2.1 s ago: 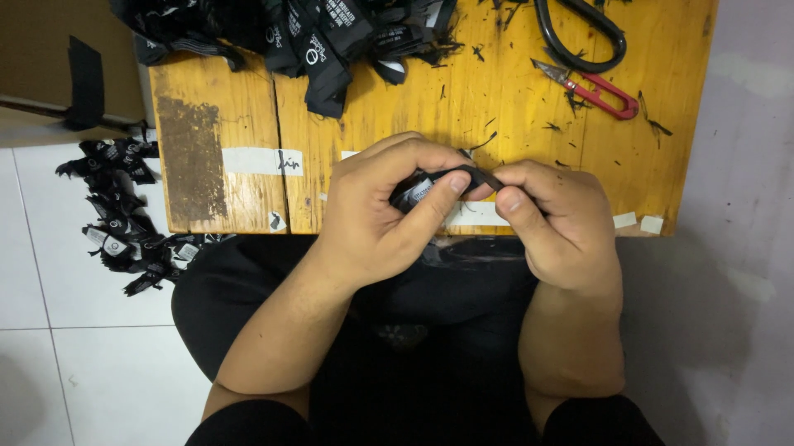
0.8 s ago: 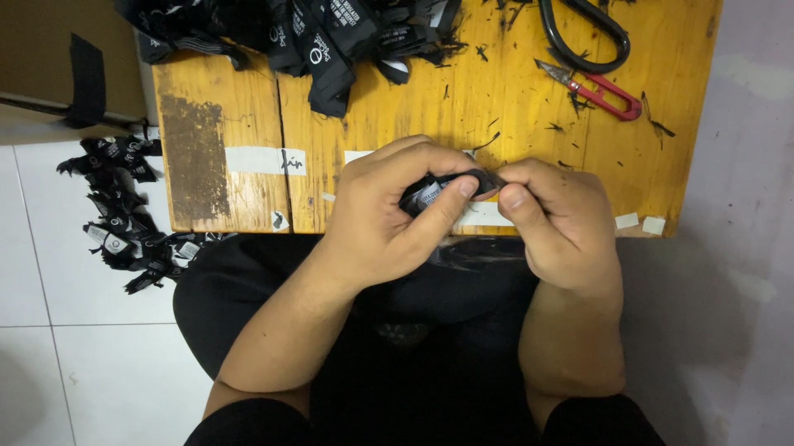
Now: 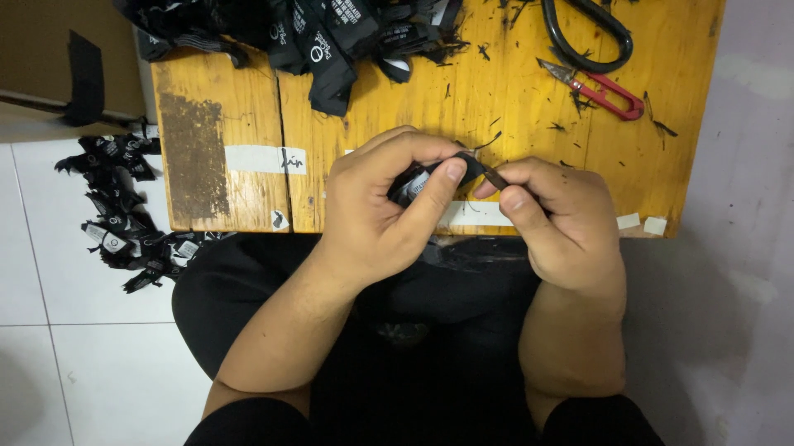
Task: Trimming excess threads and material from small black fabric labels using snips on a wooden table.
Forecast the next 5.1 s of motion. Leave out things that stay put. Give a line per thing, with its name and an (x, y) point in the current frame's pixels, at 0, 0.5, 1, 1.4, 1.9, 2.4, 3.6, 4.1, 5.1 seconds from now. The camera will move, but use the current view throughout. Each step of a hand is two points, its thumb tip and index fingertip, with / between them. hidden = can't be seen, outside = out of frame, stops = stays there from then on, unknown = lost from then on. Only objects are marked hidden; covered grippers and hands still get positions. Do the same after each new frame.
small bunch of black fabric labels: (431, 177) (430, 178) (432, 178) (433, 178) (431, 177) (434, 180) (439, 190) (440, 192) (465, 181)
dark metal thread snips: (507, 188) (507, 188) (507, 188) (508, 187) (506, 186) (506, 187) (506, 191) (505, 191) (550, 172)
left hand: (456, 170)/(459, 158) (455, 170)/(458, 158) (460, 173)/(462, 161) (459, 171)/(462, 159) (459, 171)/(462, 159) (462, 175)/(465, 163) (471, 185)/(472, 177) (472, 186)/(474, 182) (486, 212)/(453, 223)
right hand: (501, 195)/(484, 192) (499, 192)/(485, 191) (496, 192)/(483, 189) (497, 190)/(484, 190) (498, 190)/(485, 187) (496, 190)/(484, 187) (496, 197)/(489, 193) (493, 196)/(487, 195) (498, 179)/(510, 147)

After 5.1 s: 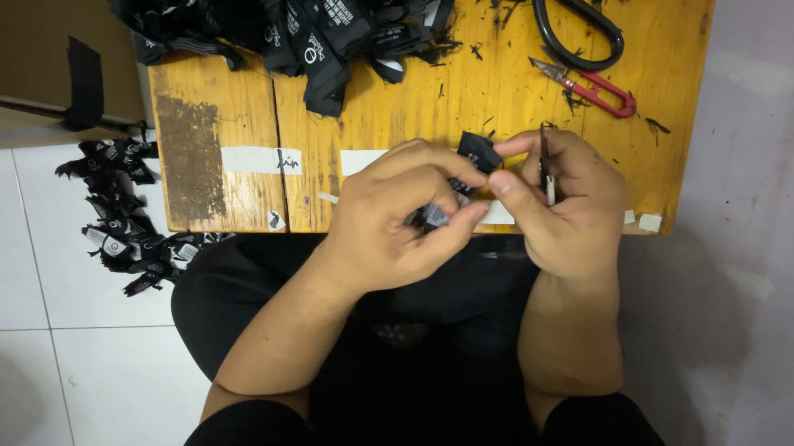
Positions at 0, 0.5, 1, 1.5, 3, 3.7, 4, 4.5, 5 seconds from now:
small bunch of black fabric labels: (462, 181) (455, 182) (456, 184) (456, 184) (462, 184) (459, 186) (452, 192) stops
dark metal thread snips: (546, 171) (553, 182) (545, 173) (543, 170) (548, 196) (528, 200) (526, 200) (526, 202) (532, 195)
left hand: (482, 212)/(449, 223) (473, 205)/(461, 208) (466, 201)/(465, 198) (464, 202)/(468, 199) (472, 198)/(474, 165) (474, 199)/(473, 181) (474, 198)/(474, 181) (469, 200)/(469, 182) (467, 191)/(463, 177)
right hand: (495, 179)/(506, 146) (497, 180)/(514, 160) (498, 177)/(509, 161) (496, 179)/(506, 160) (506, 200)/(517, 186) (487, 198)/(497, 180) (487, 200)/(498, 179) (484, 198)/(493, 177) (494, 199)/(507, 168)

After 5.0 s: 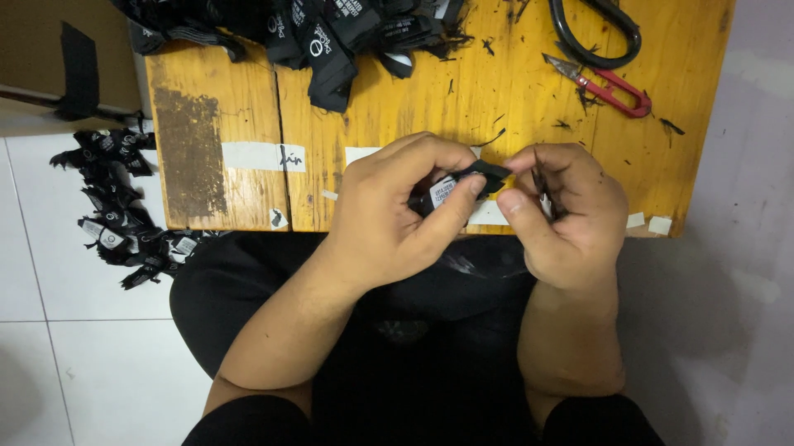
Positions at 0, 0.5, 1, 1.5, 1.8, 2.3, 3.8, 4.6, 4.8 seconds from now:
small bunch of black fabric labels: (457, 186) (456, 185) (456, 187) (457, 187) (447, 176) (446, 162) (435, 176) stops
dark metal thread snips: (542, 192) (536, 186) (530, 184) (527, 179) (525, 175) (540, 169) (512, 186) stops
left hand: (477, 187)/(473, 173) (476, 186)/(472, 176) (480, 190)/(474, 175) (478, 189)/(474, 175) (465, 174)/(461, 163) (443, 159)/(450, 138) (472, 179)/(483, 161) stops
right hand: (502, 196)/(517, 164) (505, 195)/(507, 168) (507, 195)/(506, 169) (516, 191)/(502, 166) (524, 193)/(509, 156) (539, 185)/(518, 148) (500, 194)/(493, 183) (495, 197)/(490, 182) (493, 198)/(486, 182)

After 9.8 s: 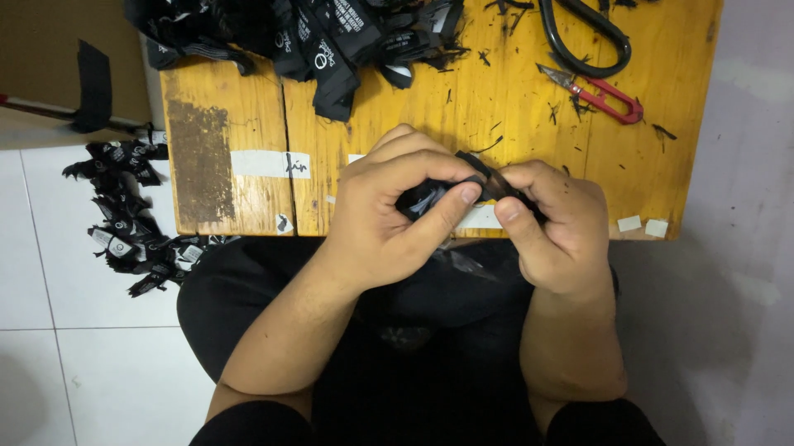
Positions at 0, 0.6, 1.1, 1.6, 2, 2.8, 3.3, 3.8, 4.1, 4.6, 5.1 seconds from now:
dark metal thread snips: (509, 193) (525, 184) (509, 192) (507, 192) (506, 191) (505, 191) (507, 193) (506, 194) (511, 189) (505, 193) (510, 188)
right hand: (497, 203)/(494, 189) (530, 192)/(505, 185) (501, 201)/(493, 195) (496, 200)/(490, 196) (495, 198)/(483, 195) (494, 195)/(485, 195) (494, 201)/(484, 194) (491, 198)/(485, 194) (506, 193)/(498, 195) (497, 197)/(490, 197) (503, 190)/(497, 187)

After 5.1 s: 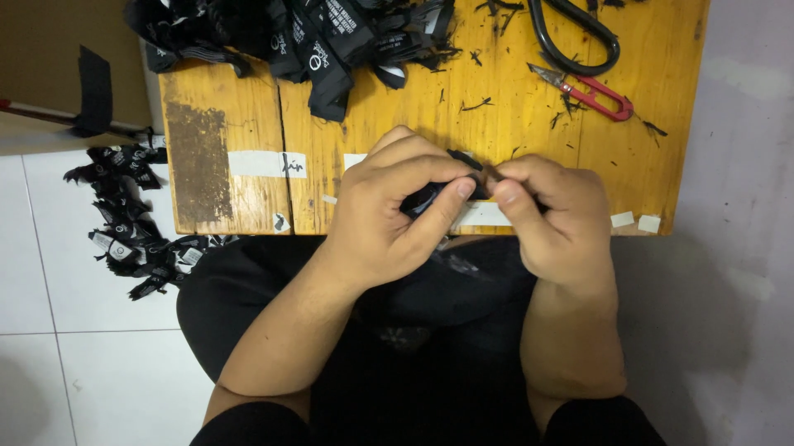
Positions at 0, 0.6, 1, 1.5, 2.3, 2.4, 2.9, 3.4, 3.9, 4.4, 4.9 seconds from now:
small bunch of black fabric labels: (440, 187) (429, 127) (426, 119) (418, 109) (444, 145) (445, 152) (439, 158) (445, 170) (451, 175) (433, 169) (426, 172)
dark metal thread snips: (506, 186) hidden hidden hidden (642, 261) (603, 198) (540, 189) (537, 183) (543, 175) (511, 186) (496, 191)
left hand: (468, 190)/(473, 182) (438, 134)/(450, 119) (431, 132)/(438, 119) (415, 129)/(408, 129) (464, 148)/(463, 129) (462, 158)/(458, 140) (448, 161)/(437, 148) (455, 170)/(451, 149) (458, 180)/(451, 167) (452, 171)/(436, 137) (452, 176)/(433, 136)
right hand: (498, 188)/(493, 185) (753, 375)/(759, 353) (706, 376)/(699, 361) (658, 358)/(643, 351) (605, 239)/(657, 244) (608, 202)/(588, 189) (500, 193)/(513, 155) (488, 181)/(502, 170) (494, 174)/(502, 161) (511, 191)/(485, 185) (487, 201)/(480, 195)

